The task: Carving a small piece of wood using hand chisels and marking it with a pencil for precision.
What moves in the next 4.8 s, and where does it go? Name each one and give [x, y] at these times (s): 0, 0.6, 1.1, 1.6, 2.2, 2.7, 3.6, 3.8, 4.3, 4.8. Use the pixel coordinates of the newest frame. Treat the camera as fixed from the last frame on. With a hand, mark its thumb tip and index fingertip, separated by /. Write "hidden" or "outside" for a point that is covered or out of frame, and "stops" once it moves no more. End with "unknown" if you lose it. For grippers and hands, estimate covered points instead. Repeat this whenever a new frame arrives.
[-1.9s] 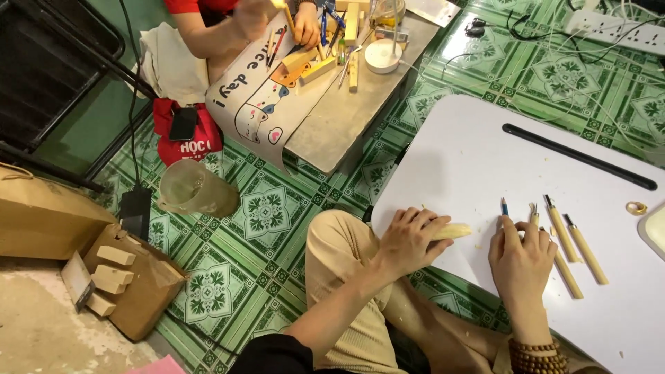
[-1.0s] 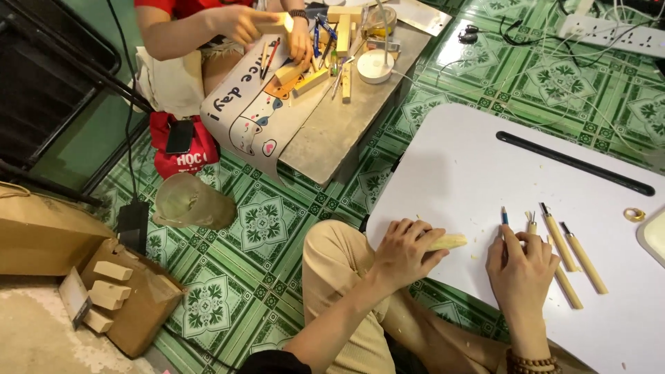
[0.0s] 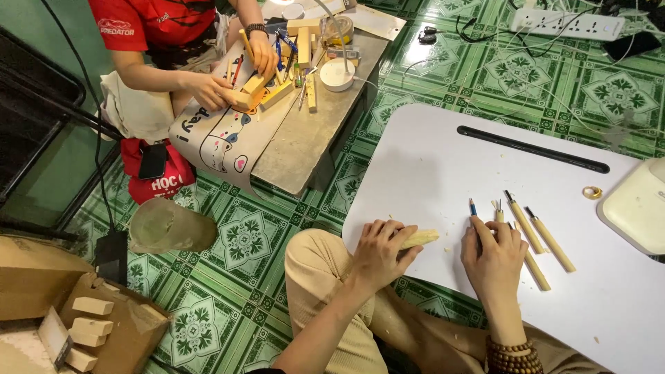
small carved piece of pale wood: [414, 239] [414, 239] [414, 239] [416, 237] [420, 244] [426, 262] stops
black eraser in red and white sleeve: hidden hidden hidden [260, 146] [317, 165] [383, 187] [459, 277] [456, 271] [456, 272] [461, 280]
left hand: [420, 246]/[415, 226] [418, 247]/[413, 227] [418, 247]/[413, 228] [417, 245]/[411, 226] [418, 250]/[417, 232] [420, 260]/[419, 256] [432, 271]/[434, 252] [434, 272]/[434, 254] stops
right hand: [470, 229]/[474, 218] [467, 231]/[473, 219] [467, 232]/[471, 221] [462, 207]/[466, 198] [265, 139]/[261, 132] [374, 202]/[364, 174] [450, 279]/[450, 266] [449, 276]/[449, 262] [447, 276]/[449, 264] [452, 282]/[453, 271]

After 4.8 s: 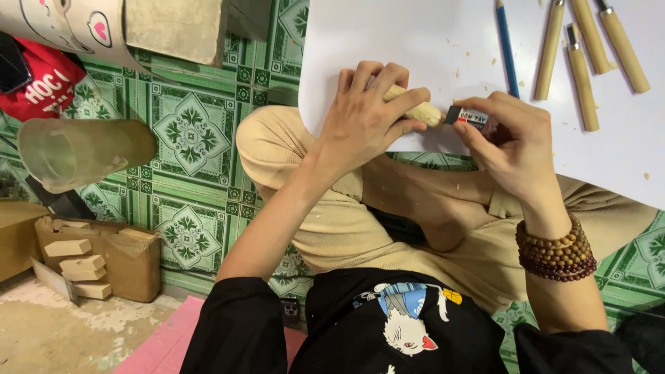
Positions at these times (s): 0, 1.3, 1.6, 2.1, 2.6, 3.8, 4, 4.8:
blue pencil: [507, 52] [507, 52] [486, 32] [570, 127] [568, 109] [567, 116] [567, 112] [591, 149]
black eraser in red and white sleeve: [468, 117] [531, 80] [536, 83] [545, 88] stops
left hand: [427, 122]/[423, 95] [426, 123]/[423, 91] [427, 123]/[427, 91] [431, 125]/[428, 95] [432, 124]/[428, 96] [433, 126]/[430, 98] [435, 126]/[431, 97] [432, 119]/[414, 82]
right hand: [454, 124]/[455, 105] [485, 101]/[492, 101] [494, 41]/[504, 42] [504, 107]/[493, 100] [473, 103]/[481, 116] [473, 107]/[479, 121] [474, 102]/[478, 116] [517, 98]/[514, 98]

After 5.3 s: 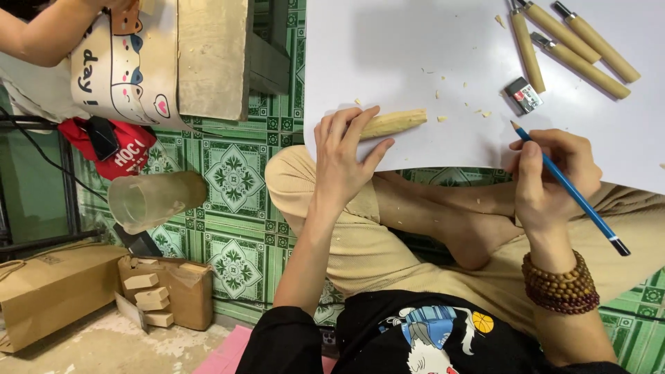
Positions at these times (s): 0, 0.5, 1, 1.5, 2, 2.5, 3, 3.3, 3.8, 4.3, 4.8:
small carved piece of pale wood: [391, 124] [390, 122] [388, 125] [386, 125] [388, 128] [390, 125] [383, 127] [381, 126] [380, 127] stops
blue pencil: [569, 187] [558, 183] [484, 170] [509, 133] [506, 132] [545, 149] [443, 139] [445, 140] [446, 134] [433, 141] [430, 144]
black eraser in red and white sleeve: [523, 96] [523, 96] [523, 96] [522, 96] [524, 112] [526, 128] [432, 121] [432, 120] [430, 118] [417, 125] [414, 127]
wooden-handled chisel: [526, 45] [526, 45] [526, 45] [526, 45] [496, 83] [496, 74] stops
left hand: [394, 141]/[377, 109] [394, 138]/[378, 107] [392, 137]/[386, 109] [387, 137]/[384, 110] [401, 135]/[394, 109] [402, 136]/[394, 110] [397, 136]/[392, 111] [395, 137]/[389, 113] stops
right hand: [530, 141]/[541, 134] [518, 138]/[528, 129] [444, 136]/[441, 130] [496, 111]/[500, 90] [494, 101]/[497, 92] [511, 145]/[524, 108] [427, 131]/[424, 106] [424, 132]/[422, 108] [424, 129]/[423, 108] [411, 132]/[406, 113] [411, 134]/[404, 114]

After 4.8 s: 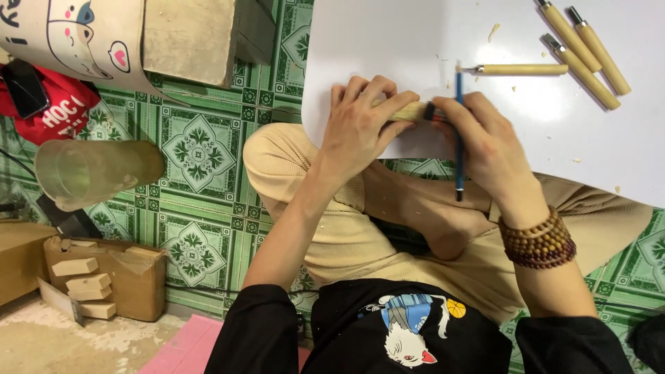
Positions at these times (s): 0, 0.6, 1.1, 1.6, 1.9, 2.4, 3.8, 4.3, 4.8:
small carved piece of pale wood: [400, 109] [409, 111] [415, 125] [414, 122] [412, 124] [418, 119] [424, 102] stops
blue pencil: [459, 131] [494, 129] [477, 145] [467, 145] [459, 156] [508, 133] [552, 151] [556, 145] [561, 145]
black eraser in red and white sleeve: [437, 112] [473, 106] [458, 121] [452, 113] [443, 119] [494, 103] [585, 96] stops
left hand: [410, 120]/[411, 99] [412, 123]/[411, 100] [416, 132]/[419, 108] [415, 133]/[421, 107] [415, 132]/[421, 106] [418, 124]/[416, 100] [391, 71]/[394, 71] [378, 72]/[387, 79] [385, 82]/[390, 82]
right hand: [438, 119]/[436, 97] [461, 115]/[466, 95] [452, 125]/[458, 105] [438, 124]/[448, 108] [435, 128]/[447, 111] [483, 104]/[500, 89] [538, 107]/[522, 86] [521, 105]/[511, 95] [512, 111]/[506, 102]

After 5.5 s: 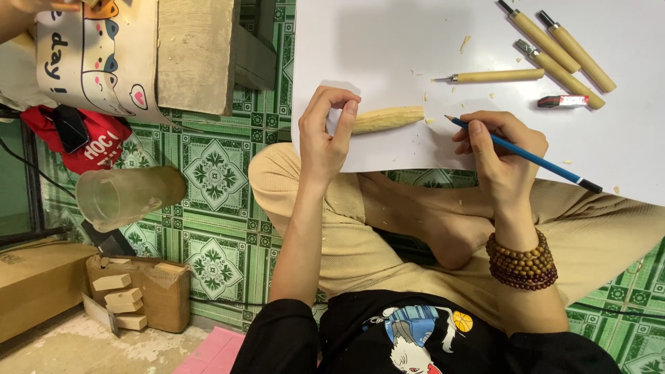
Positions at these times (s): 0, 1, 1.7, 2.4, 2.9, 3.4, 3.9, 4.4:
small carved piece of pale wood: [387, 119] [390, 118] [397, 106] [400, 98] [398, 95] [388, 104] [390, 98] [392, 116]
blue pencil: [523, 154] [521, 154] [562, 275] hidden hidden hidden [556, 353] [608, 256]
left hand: [354, 107]/[359, 103] [399, 137]/[393, 102] [410, 123]/[399, 89] [405, 111]/[399, 92] [401, 106]/[398, 89] [393, 118]/[387, 98] [403, 110]/[390, 89] [405, 133]/[396, 99]
right hand: [471, 125]/[465, 116] [475, 118]/[465, 119] [566, 231]/[560, 213] [528, 312]/[529, 315] [511, 343]/[512, 346] outside [558, 334]/[566, 341] [582, 218]/[574, 206]

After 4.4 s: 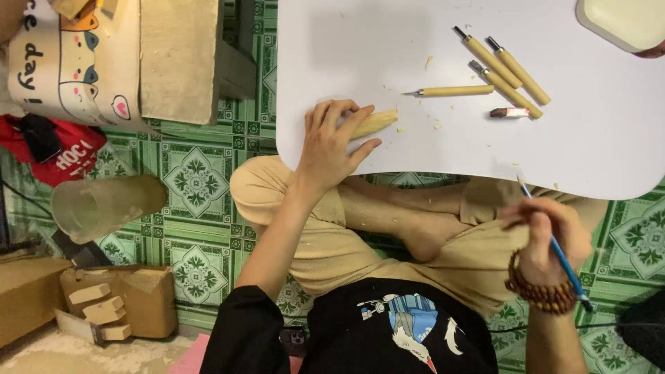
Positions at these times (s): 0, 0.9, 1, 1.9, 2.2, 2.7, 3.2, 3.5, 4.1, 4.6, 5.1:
small carved piece of pale wood: [368, 125] [369, 128] [367, 129] [365, 131] [366, 134] [376, 137] [391, 139] [398, 132] [388, 136] [381, 135] [386, 138]
blue pencil: [555, 244] [425, 142] [427, 141] [436, 144] [434, 149] [444, 150] [450, 151] [462, 146] [454, 149] stops
left hand: [380, 140]/[371, 109] [367, 137]/[370, 114] [369, 137]/[371, 114] [367, 141]/[365, 116] [370, 148]/[369, 118] [377, 152]/[381, 123] [389, 156]/[391, 121] [381, 149]/[384, 118] [397, 144]/[400, 121] [390, 144]/[388, 120] [390, 150]/[388, 123]
right hand: [533, 212]/[527, 202] [405, 127]/[392, 106] [408, 124]/[395, 105] [412, 124]/[406, 105] [398, 138]/[400, 116] [402, 150]/[408, 122] [411, 144]/[414, 119] [421, 136]/[424, 112] [412, 141]/[416, 117] [408, 143]/[411, 117] [417, 137]/[415, 118]

